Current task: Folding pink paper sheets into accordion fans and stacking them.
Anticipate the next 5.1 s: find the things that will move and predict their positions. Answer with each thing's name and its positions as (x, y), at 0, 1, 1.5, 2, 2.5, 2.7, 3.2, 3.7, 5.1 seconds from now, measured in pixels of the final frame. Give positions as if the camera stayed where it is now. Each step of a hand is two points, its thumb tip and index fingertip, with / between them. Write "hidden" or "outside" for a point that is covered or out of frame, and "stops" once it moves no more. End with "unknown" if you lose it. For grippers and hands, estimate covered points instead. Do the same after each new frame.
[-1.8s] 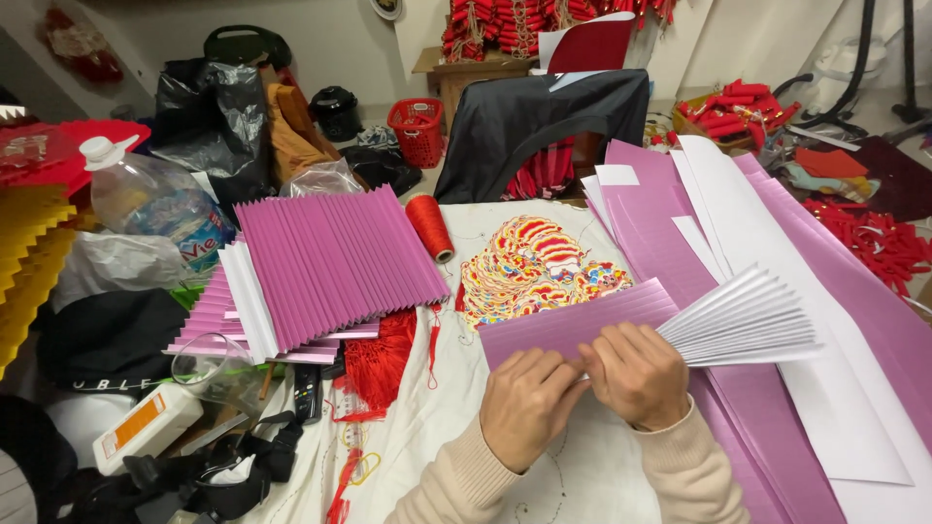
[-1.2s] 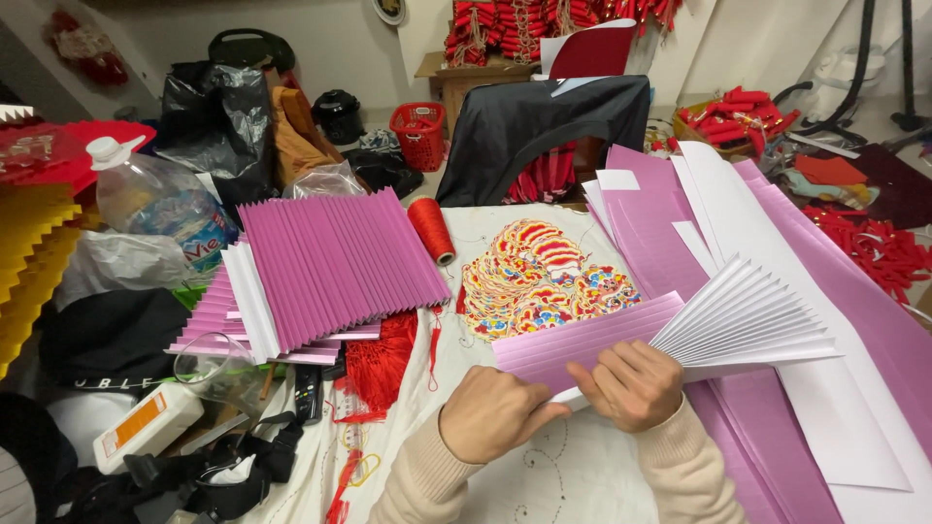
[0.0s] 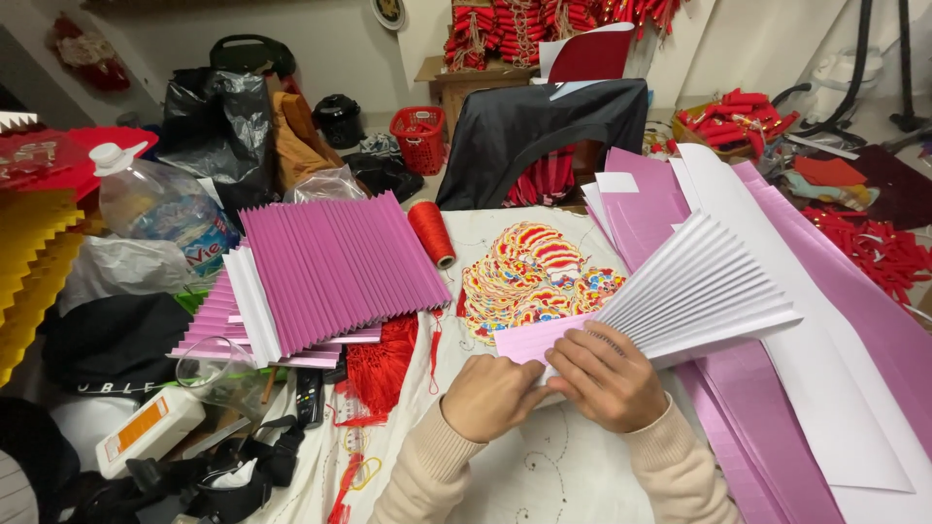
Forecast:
partly pleated pink paper sheet with white back: (641, 320) (597, 230) (522, 357) (529, 373) (526, 368) (528, 368) (531, 369) (534, 365) (541, 370)
left hand: (556, 388)/(526, 381) (605, 372)/(595, 328) (510, 417)/(526, 399) (525, 466)/(524, 441) (524, 462)/(526, 444) (526, 459)/(527, 440) (521, 460)/(503, 434) (516, 451)/(503, 430) (565, 462)/(549, 440)
right hand: (550, 384)/(549, 354) (594, 314)/(611, 306) (588, 416)/(544, 381) (562, 467)/(566, 447) (562, 465)/(564, 448) (562, 461)/(565, 446) (563, 457)/(566, 443) (563, 456)/(565, 440) (564, 458)/(577, 451)

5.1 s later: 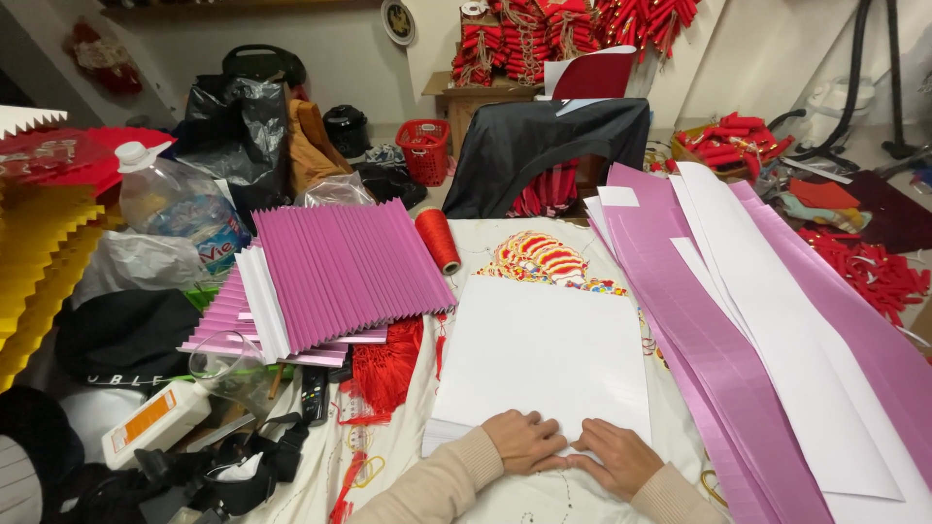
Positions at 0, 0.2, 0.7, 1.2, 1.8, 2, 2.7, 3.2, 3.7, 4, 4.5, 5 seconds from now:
partly pleated pink paper sheet with white back: (545, 374) (543, 373) (543, 374) (541, 374) (547, 376) (545, 373) (549, 371) (544, 368) (541, 369) (543, 370) (551, 359) (569, 349)
left hand: (568, 464)/(552, 442) (566, 462)/(551, 443) (565, 463)/(552, 448) (568, 452)/(553, 440) (573, 466)/(557, 439) (539, 464)/(515, 437) (509, 452)/(487, 434) (501, 449)/(511, 424) (512, 426)/(514, 424) (518, 419)/(509, 426) (551, 397)/(527, 398) (548, 375)/(525, 371)
right hand: (566, 459)/(579, 454) (568, 461)/(575, 445) (572, 469)/(612, 459) (593, 459)/(593, 427) (564, 441)/(578, 449) (548, 462)/(576, 450) (550, 459)/(580, 449) (550, 448)/(575, 441) (553, 441)/(577, 440) (551, 450)/(558, 428) (561, 405)/(563, 375) (591, 376)/(610, 366)

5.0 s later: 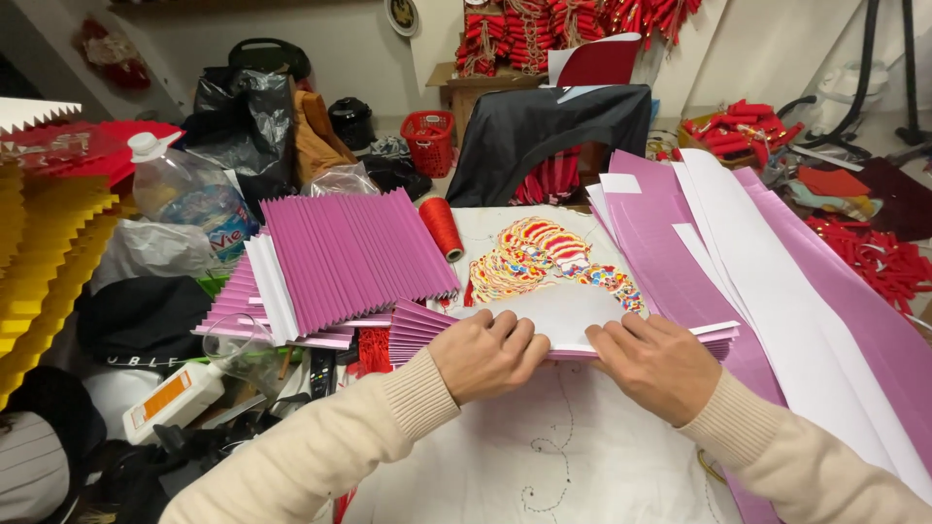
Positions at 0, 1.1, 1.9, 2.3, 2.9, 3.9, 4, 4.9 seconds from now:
partly pleated pink paper sheet with white back: (565, 329) (548, 304) (549, 319) (596, 327) (602, 387) (601, 348) (601, 338) (592, 251)
left hand: (543, 353)/(522, 349) (526, 301)/(492, 280) (535, 319)/(499, 298) (592, 339)/(564, 332) (503, 393)/(469, 393) (493, 397)/(438, 364) (517, 392)/(505, 308) (542, 324)/(526, 285)
right hand: (586, 355)/(605, 345) (666, 313)/(677, 285) (709, 325)/(687, 290) (593, 339)/(610, 310) (618, 414)/(649, 405) (633, 349)/(647, 361) (626, 330)/(631, 343) (530, 322)/(554, 316)

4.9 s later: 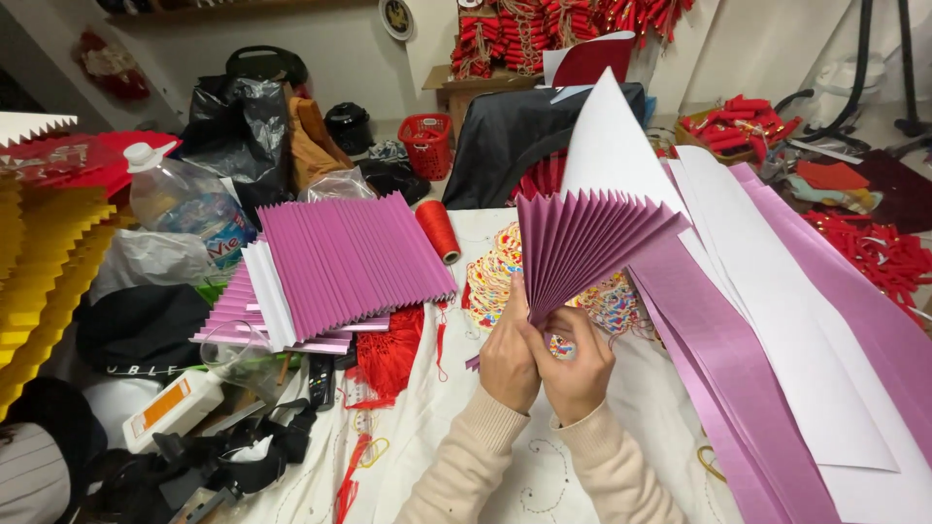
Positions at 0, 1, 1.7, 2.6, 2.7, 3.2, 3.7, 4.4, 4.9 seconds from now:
partly pleated pink paper sheet with white back: (582, 247) (533, 366) (530, 355) (529, 352) (527, 352) (526, 341) (525, 348) (525, 328) (543, 319)
left hand: (535, 321)/(518, 282) (525, 439)/(508, 433) (522, 434)/(513, 422) (517, 440)/(505, 414) (505, 442)/(493, 414) (491, 413)/(479, 408) (471, 429)/(466, 416) (469, 402)/(481, 381) (500, 324)/(479, 300)
right hand: (522, 320)/(546, 313) (535, 433)/(536, 424) (570, 428)/(565, 421) (592, 428)/(589, 413) (590, 427)/(588, 415) (584, 414)/(585, 409) (586, 430)/(584, 420) (616, 401)/(585, 389) (588, 333)/(583, 296)

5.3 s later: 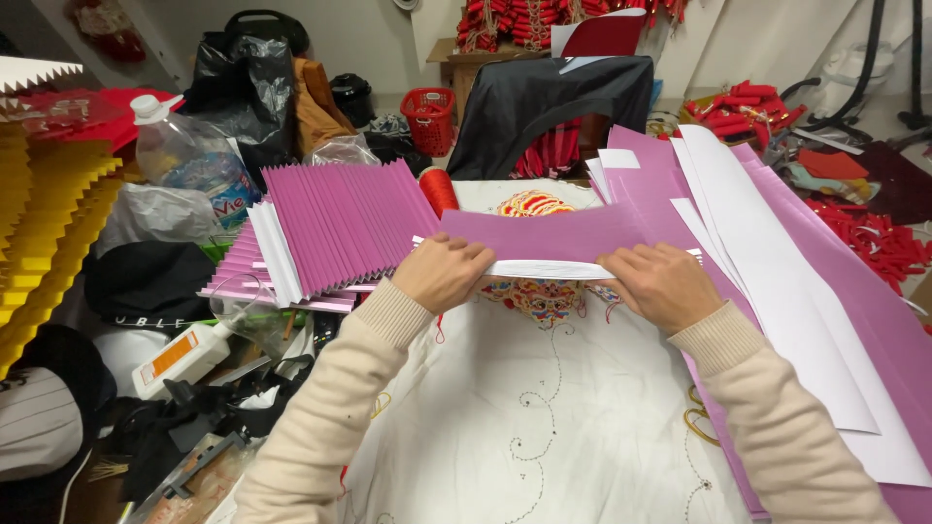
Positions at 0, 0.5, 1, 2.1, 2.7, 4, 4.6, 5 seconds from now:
partly pleated pink paper sheet with white back: (553, 250) (534, 271) (508, 257) (494, 299) (511, 301) (541, 240) (570, 243) (574, 244)
left hand: (491, 278)/(482, 261) (556, 299)/(558, 281) (524, 280)/(534, 267) (578, 315)/(592, 297) (551, 321)/(557, 300) (542, 261)/(549, 243) (560, 280)/(552, 241) (547, 261)/(552, 245)
right hand: (602, 280)/(603, 263) (585, 313)/(578, 267) (620, 296)/(616, 261) (633, 325)/(616, 311) (597, 320)/(593, 305) (577, 267)/(564, 252) (586, 267)/(573, 254) (567, 271)/(557, 257)

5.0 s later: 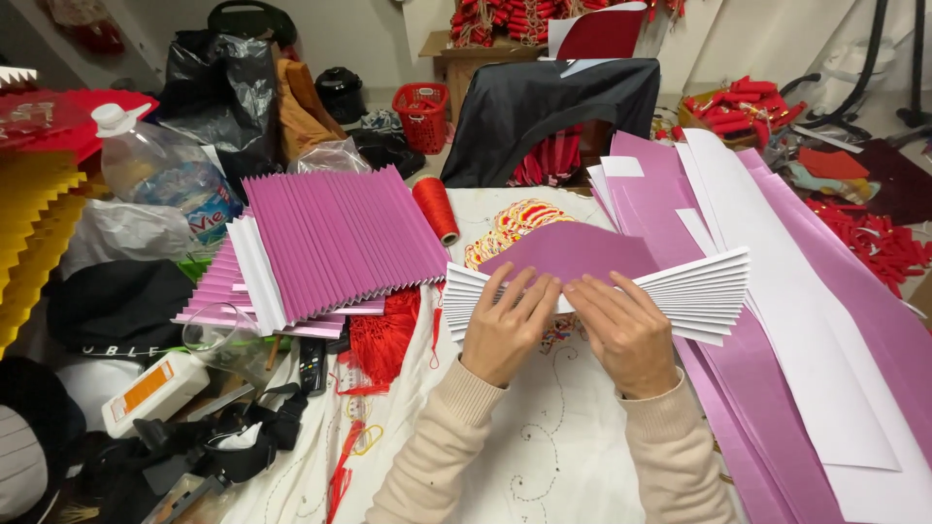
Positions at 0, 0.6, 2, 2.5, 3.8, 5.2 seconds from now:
partly pleated pink paper sheet with white back: (582, 279) (611, 294) (655, 273) (682, 215) (544, 357) (548, 349)
left hand: (553, 299)/(559, 282) (548, 319)/(545, 279) (526, 309)/(537, 279) (577, 324)/(583, 287) (530, 439)/(525, 407) (521, 417)/(523, 401)
right hand: (575, 308)/(564, 293) (572, 309)/(566, 297) (561, 303)/(542, 293) (584, 283)/(611, 308) (565, 443)/(573, 423) (593, 427)/(605, 414)

